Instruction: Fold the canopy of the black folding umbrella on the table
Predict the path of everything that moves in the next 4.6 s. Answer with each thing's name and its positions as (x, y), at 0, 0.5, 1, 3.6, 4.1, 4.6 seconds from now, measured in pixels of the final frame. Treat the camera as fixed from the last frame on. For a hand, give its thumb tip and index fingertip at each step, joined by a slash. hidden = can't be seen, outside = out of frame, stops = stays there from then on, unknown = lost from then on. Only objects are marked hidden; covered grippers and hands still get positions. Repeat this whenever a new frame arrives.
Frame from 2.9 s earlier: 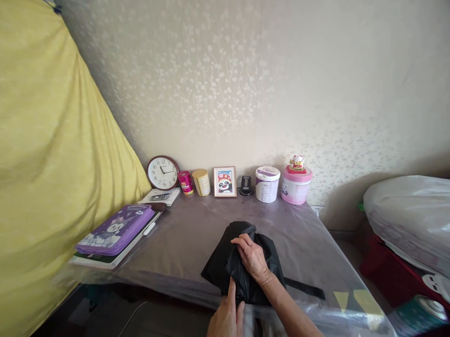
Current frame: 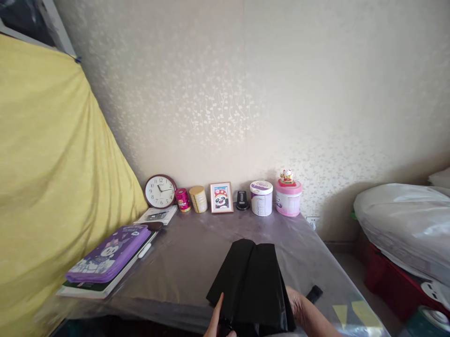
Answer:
black folding umbrella: (251, 283) (251, 291) (250, 290) (247, 291) (248, 293) (249, 294)

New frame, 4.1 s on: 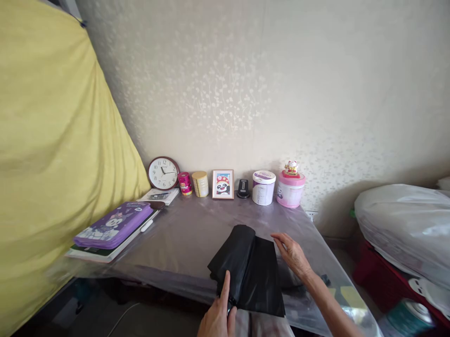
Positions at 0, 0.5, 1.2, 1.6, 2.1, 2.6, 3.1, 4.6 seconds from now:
left hand: (229, 307)/(226, 274) (230, 305)/(222, 275) (230, 307)/(222, 274) (230, 304)/(221, 274) (230, 310)/(223, 277) (230, 311)/(233, 280) (228, 310)/(227, 278) (227, 303)/(223, 275)
right hand: (275, 239)/(270, 237) (283, 273)/(271, 265) (276, 277)/(259, 270) (254, 258)/(241, 255) (233, 253)/(228, 254) (228, 252)/(226, 254) (245, 252)/(237, 245) (265, 254)/(265, 248)

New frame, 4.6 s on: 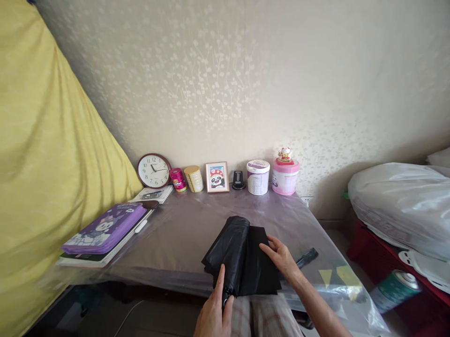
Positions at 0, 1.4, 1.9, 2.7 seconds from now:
right hand: (261, 243)/(261, 237) (227, 255)/(219, 251) (240, 242)/(230, 242) (261, 225)/(254, 220)

